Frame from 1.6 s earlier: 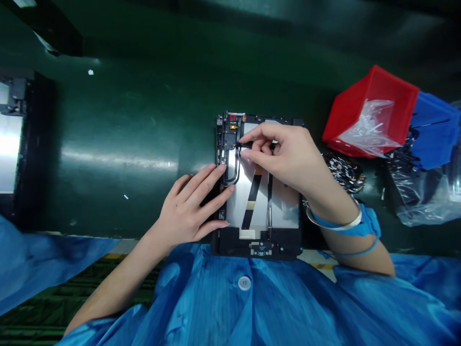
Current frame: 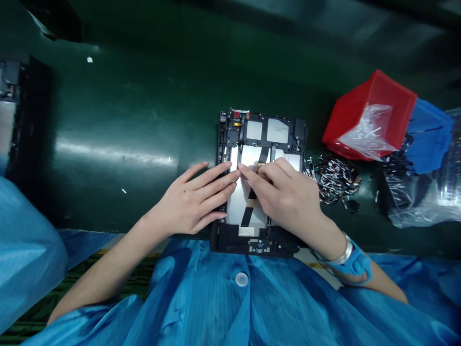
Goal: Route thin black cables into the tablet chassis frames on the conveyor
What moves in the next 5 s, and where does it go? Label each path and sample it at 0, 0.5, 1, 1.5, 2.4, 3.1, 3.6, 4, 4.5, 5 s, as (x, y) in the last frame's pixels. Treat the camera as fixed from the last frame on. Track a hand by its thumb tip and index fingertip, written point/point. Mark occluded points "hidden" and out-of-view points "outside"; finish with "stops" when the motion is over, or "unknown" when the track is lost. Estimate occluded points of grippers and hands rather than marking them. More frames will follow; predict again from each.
black tablet chassis with silver panels: (261, 182) (261, 182) (260, 186) (265, 187) (377, 190) outside outside stops
black tablet chassis with silver panels: hidden hidden hidden hidden (254, 132) (254, 132) (267, 188) (266, 201) (255, 181) (255, 181)
thin black flex cable: (239, 161) (239, 165) (242, 171) (242, 171) (272, 126) hidden hidden hidden hidden hidden
left hand: (228, 214)/(241, 187) (228, 215)/(244, 188) (225, 229)/(221, 198) (230, 227)/(217, 192) (245, 203)/(237, 177) (214, 13)/(209, 6) (254, 106)/(246, 98) (271, 145)/(284, 123) (333, 201)/(346, 202) (310, 234)/(321, 227)
right hand: (256, 177)/(240, 167) (255, 161)/(239, 147) (282, 201)/(285, 186) (249, 198)/(233, 185) outside (303, 203)/(295, 190) (279, 241)/(279, 212) (341, 213)/(330, 214) (334, 199)/(329, 202) (329, 228)/(325, 222)

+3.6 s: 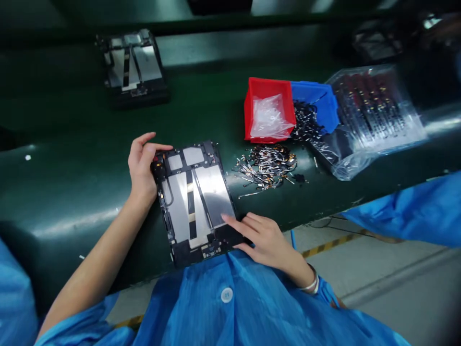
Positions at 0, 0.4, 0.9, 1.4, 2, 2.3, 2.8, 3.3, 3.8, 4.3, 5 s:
black tablet chassis with silver panels: (194, 202) (205, 211) (194, 197) stops
left hand: (156, 144)/(157, 138) (181, 168)/(178, 149) (243, 191)/(254, 187) (252, 224)/(264, 213) (266, 255)/(275, 225) (267, 254)/(273, 224) unknown
right hand: (233, 241)/(225, 215) (274, 194)/(270, 198) (267, 184)/(264, 188) (273, 210)/(269, 207) (315, 182)/(308, 183) (306, 185)/(301, 186) (304, 185)/(301, 187) (302, 191)/(299, 191) (278, 205)/(275, 207) (281, 216)/(270, 207) (283, 205)/(268, 201)

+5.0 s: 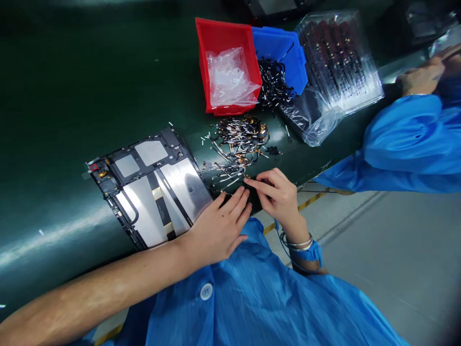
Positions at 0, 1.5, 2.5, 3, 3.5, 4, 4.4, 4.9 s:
thin black flex cable: hidden hidden hidden hidden hidden (245, 193) (217, 163) (168, 117)
left hand: (250, 236)/(251, 204) (250, 233)/(249, 200) (249, 234)/(247, 200) (249, 234)/(248, 198) (244, 220)/(247, 202) (238, 192)/(237, 192) (224, 172)/(225, 186) (171, 122)/(179, 110)
right hand: (258, 184)/(242, 183) (285, 164)/(281, 163) (250, 177)/(248, 181) (252, 191)/(242, 180) (249, 201)/(244, 201) (257, 193)/(252, 201) (226, 169)/(214, 166) (226, 58)/(204, 45)

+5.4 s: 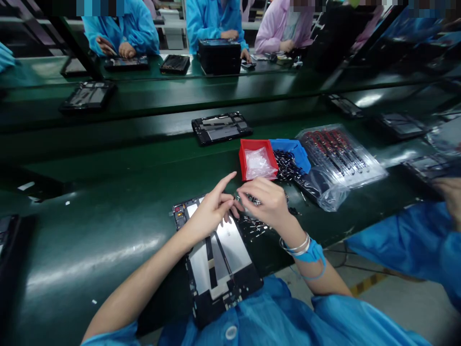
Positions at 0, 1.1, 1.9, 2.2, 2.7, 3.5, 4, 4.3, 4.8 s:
thin black flex cable: (236, 199) (180, 246) (176, 276) (187, 253) (189, 245) (192, 244) (194, 244) (195, 243) (192, 236)
left hand: (236, 201)/(235, 173) (181, 247)/(187, 257) (174, 277)/(181, 300) (161, 279)/(167, 267) (169, 286)/(183, 263) (172, 277)/(185, 261) (189, 282)/(191, 256) (192, 285)/(193, 256) (193, 285)/(196, 258)
right hand: (244, 187)/(239, 192) (170, 246)/(175, 241) (177, 278)/(174, 282) (175, 253)/(190, 249) (178, 244)/(193, 243) (187, 237)/(194, 240) (192, 235)/(194, 236) (193, 235)/(195, 236) (198, 236)/(195, 231)

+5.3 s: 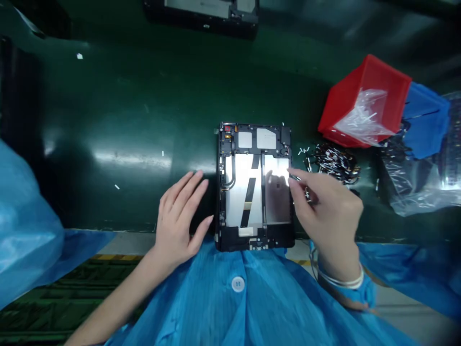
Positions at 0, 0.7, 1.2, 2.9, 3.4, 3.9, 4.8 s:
black tablet chassis with silver panels: (255, 187) (264, 99) (297, 86) outside stops
black tablet chassis with silver panels: (202, 13) (202, 13) (202, 13) hidden hidden (217, 153) (250, 179)
thin black flex cable: (233, 175) (235, 132) (237, 94) hidden hidden hidden hidden
left hand: (210, 213)/(215, 181) (212, 203)/(195, 164) (210, 206)/(194, 165) unknown
right hand: (288, 181)/(281, 173) (343, 187)/(329, 169) (352, 126)/(388, 101) (331, 160)/(325, 156) (320, 163)/(303, 165) (342, 197)/(326, 192) (369, 206)/(362, 212)

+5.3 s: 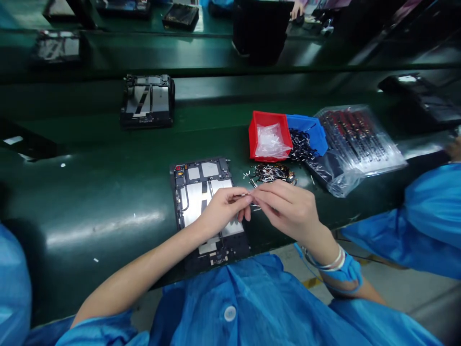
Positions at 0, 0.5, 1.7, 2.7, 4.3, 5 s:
thin black flex cable: (250, 194) (247, 185) (236, 178) (185, 208) (189, 203) hidden
left hand: (263, 198)/(252, 211) (252, 192)/(252, 209) (230, 184)/(235, 155) (167, 233)/(173, 216) (165, 230)/(181, 218) (136, 247)/(116, 239)
right hand: (260, 194)/(251, 196) (255, 192)/(248, 192) (251, 166)/(243, 169) (183, 200)/(184, 198) (188, 193)/(192, 193) unknown

